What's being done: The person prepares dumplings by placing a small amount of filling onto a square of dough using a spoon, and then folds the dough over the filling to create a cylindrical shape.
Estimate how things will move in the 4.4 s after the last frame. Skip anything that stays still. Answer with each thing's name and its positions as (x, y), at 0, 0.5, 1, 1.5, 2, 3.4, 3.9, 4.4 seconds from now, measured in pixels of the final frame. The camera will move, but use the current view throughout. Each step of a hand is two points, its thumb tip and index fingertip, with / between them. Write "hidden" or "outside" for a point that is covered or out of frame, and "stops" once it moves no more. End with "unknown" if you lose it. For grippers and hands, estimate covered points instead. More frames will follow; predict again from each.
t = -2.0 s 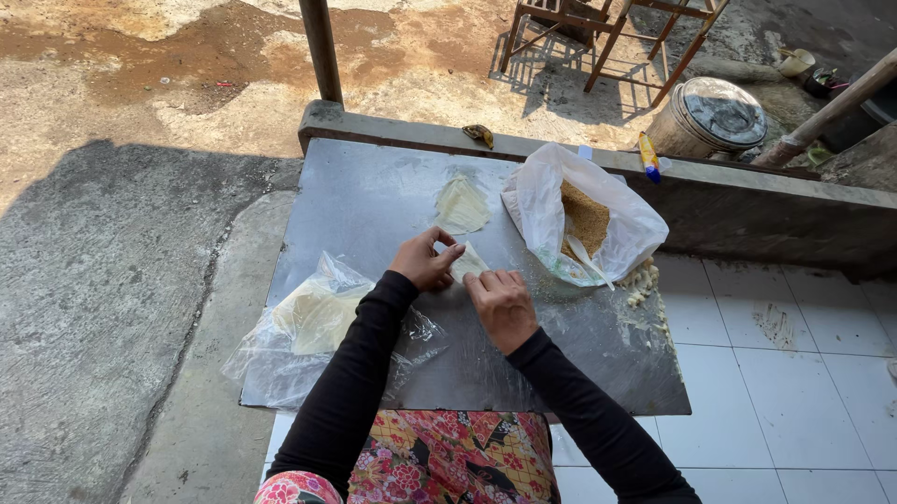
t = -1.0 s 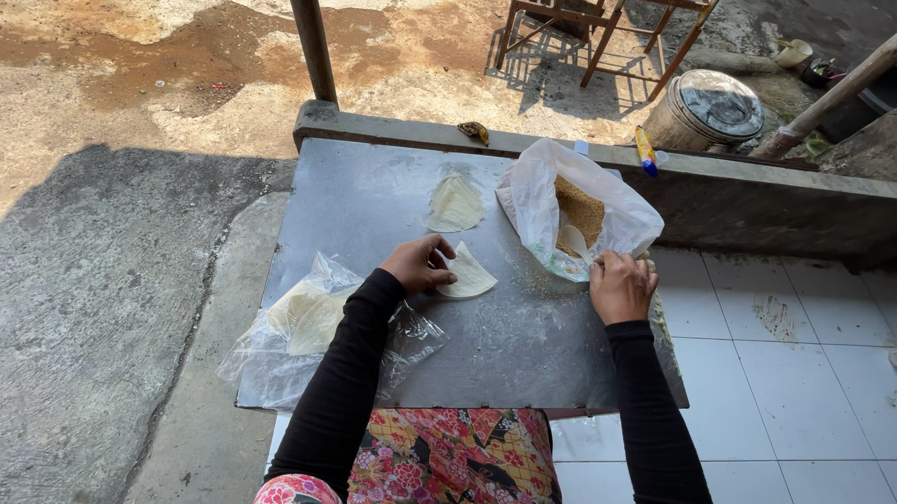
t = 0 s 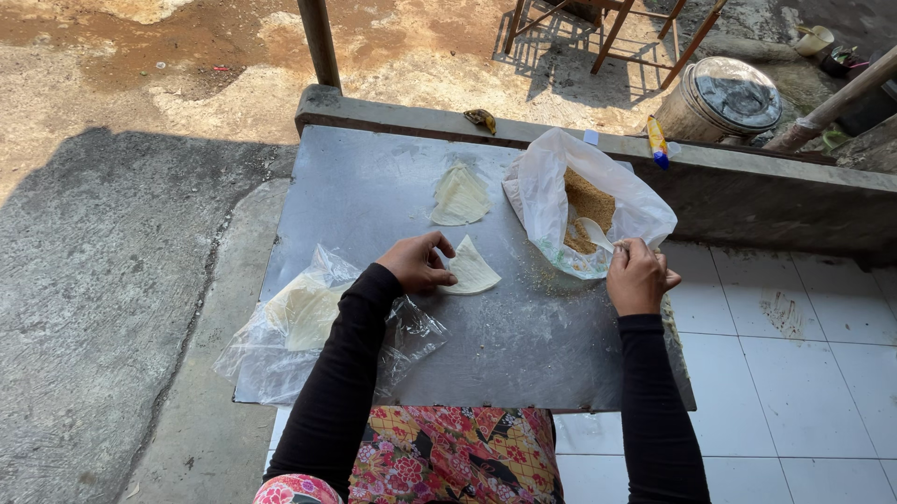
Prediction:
white plastic spoon: (598, 237) (505, 258) (480, 266) (585, 238) (622, 278) stops
left hand: (454, 280)/(449, 257) (447, 278)/(442, 256) (445, 275)/(440, 255) (444, 260)/(445, 253) (446, 278)/(445, 257) (458, 278)/(449, 248) (440, 261)/(434, 248) (444, 264)/(440, 261)
right hand: (620, 251)/(619, 249) (532, 261)/(529, 257) (512, 273)/(504, 263) (607, 256)/(610, 253) (536, 291)/(538, 276) (476, 280)/(473, 271) (474, 282)/(471, 274) unknown

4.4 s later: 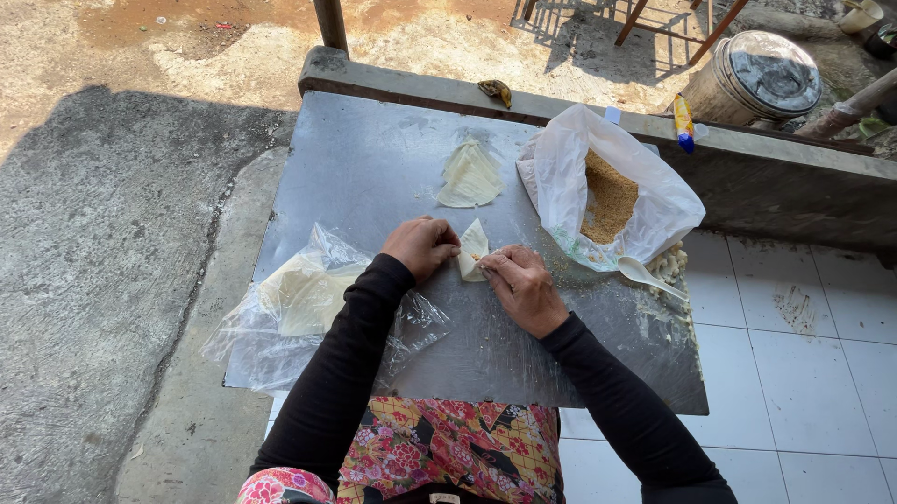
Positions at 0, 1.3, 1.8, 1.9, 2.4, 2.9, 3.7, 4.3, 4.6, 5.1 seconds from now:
left hand: (455, 250)/(451, 245) (466, 259)/(464, 252) (464, 288)/(464, 258) (466, 289)/(464, 258) (469, 267)/(465, 257) (462, 252)/(463, 246) (466, 257)/(465, 248) (469, 251)/(464, 243) stops

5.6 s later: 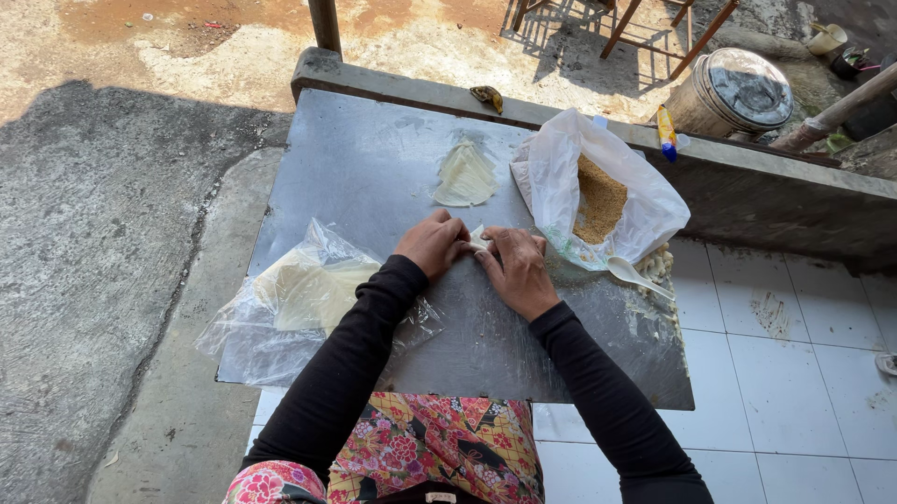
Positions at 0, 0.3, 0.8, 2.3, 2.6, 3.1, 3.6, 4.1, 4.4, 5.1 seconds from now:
white plastic spoon: (635, 276) (635, 276) (635, 276) (635, 276) (635, 276) (635, 276) (636, 280) (630, 281) (618, 239) (603, 230)
triangular dough wrapper: (478, 241) (476, 248) (478, 243) (505, 349) (458, 433) hidden hidden hidden hidden hidden
triangular dough wrapper: hidden hidden hidden (469, 178) (469, 178) (468, 195) (464, 224) (468, 228) (466, 228) (460, 236)
left hand: (465, 245)/(460, 239) (468, 251)/(461, 245) (471, 237)/(467, 222) (432, 196)/(432, 188) (444, 213)/(447, 202) (455, 212)/(454, 208) (456, 225)/(440, 203) (453, 224)/(445, 221) (449, 225)/(442, 220) (442, 231)/(438, 227)
right hand: (481, 252)/(486, 236) (483, 258)/(486, 250) (501, 257)/(489, 229) (506, 361)/(508, 340) (460, 432)/(457, 419) (472, 476)/(451, 443) (642, 292)/(653, 274) (640, 286)/(647, 280) (628, 249)/(639, 243) (611, 237)/(615, 236)

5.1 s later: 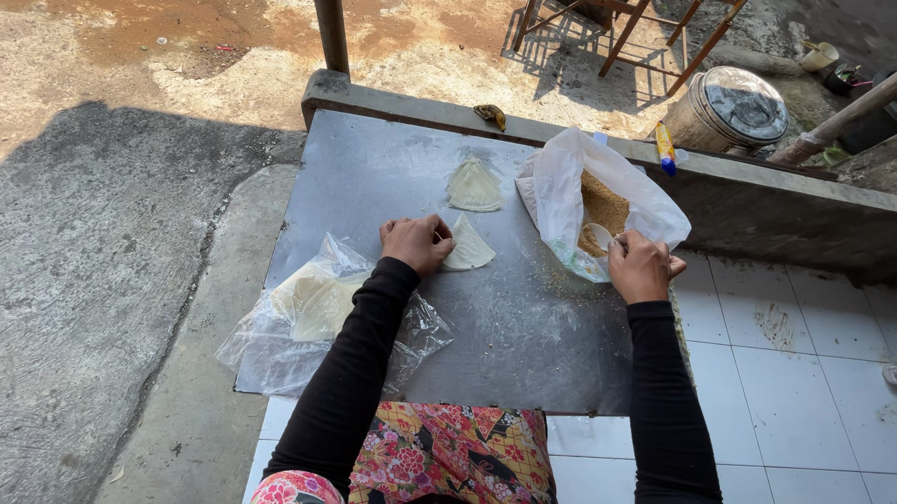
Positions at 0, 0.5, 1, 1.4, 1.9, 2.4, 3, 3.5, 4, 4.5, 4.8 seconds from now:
white plastic spoon: (605, 239) (528, 242) (473, 243) (489, 230) (641, 252) (634, 269) stops
left hand: (449, 243)/(445, 240) (447, 231)/(440, 230) (443, 226)/(437, 228) (445, 227)/(438, 228) (446, 234)/(443, 235) (444, 260)/(444, 247) (452, 254)/(451, 241) stops
right hand: (613, 246)/(617, 246) (535, 247)/(537, 243) (494, 243)/(485, 233) (506, 236)/(502, 227) (654, 260)/(661, 249) (502, 252)/(493, 244) (487, 249)/(487, 232) (475, 255)/(474, 243) (479, 262)/(471, 248) (475, 260)/(470, 241) (478, 257)/(472, 248)

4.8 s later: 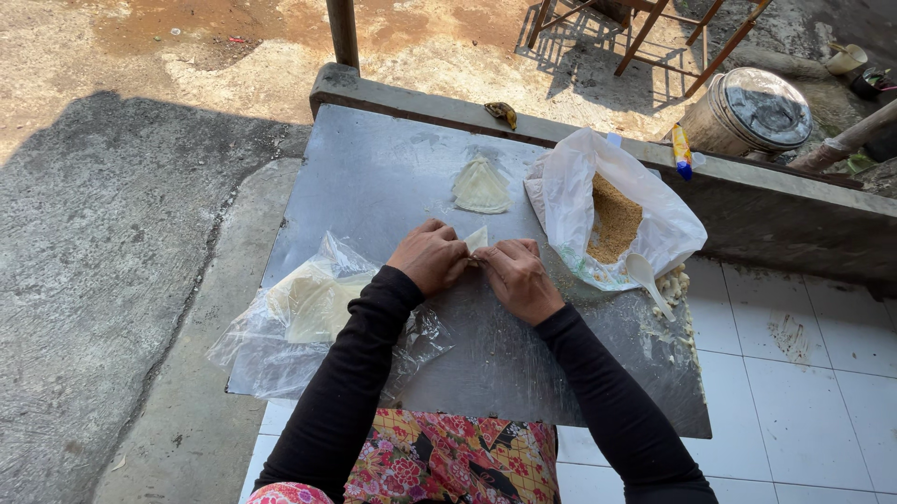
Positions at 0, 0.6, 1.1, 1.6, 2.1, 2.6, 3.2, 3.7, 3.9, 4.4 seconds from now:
left hand: (463, 259)/(459, 255) (470, 257)/(462, 247) (465, 265)/(462, 258) (472, 257)/(459, 247) (472, 252)/(461, 247) (474, 247)/(465, 240) (471, 258)/(460, 254) (467, 247)/(466, 235) (467, 242)/(465, 233) (476, 243)/(469, 237)
right hand: (484, 263)/(477, 254) (487, 257)/(486, 242) (476, 265)/(478, 257) (475, 262)/(480, 252) (479, 256)/(485, 250) (485, 253)/(485, 242) (489, 263)/(487, 256) (504, 258)/(480, 224) (501, 248)/(497, 216) (486, 251)/(487, 238)

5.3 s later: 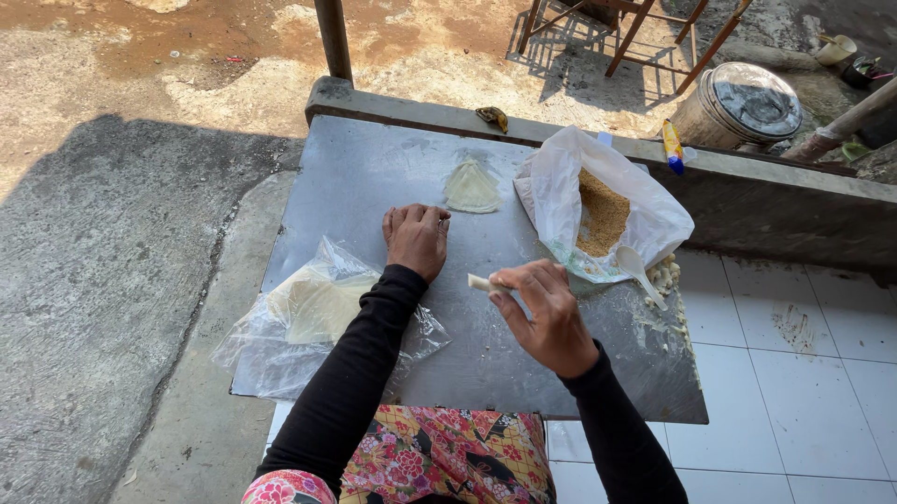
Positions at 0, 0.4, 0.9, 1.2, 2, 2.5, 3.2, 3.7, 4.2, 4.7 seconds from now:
triangular dough wrapper: (485, 284) (438, 455) hidden hidden hidden hidden hidden hidden hidden hidden
triangular dough wrapper: (471, 188) (471, 188) (471, 188) (471, 188) (472, 188) (483, 198) (483, 207) (480, 217) (480, 225) (476, 230)
right hand: (493, 298)/(499, 284) (444, 451)/(447, 452) outside/(447, 490) (505, 225)/(502, 217) (498, 210)/(495, 200) (503, 209)/(506, 201) (503, 213)/(504, 206) (499, 218)/(500, 213) (498, 221)/(501, 213) (494, 225)/(498, 220)

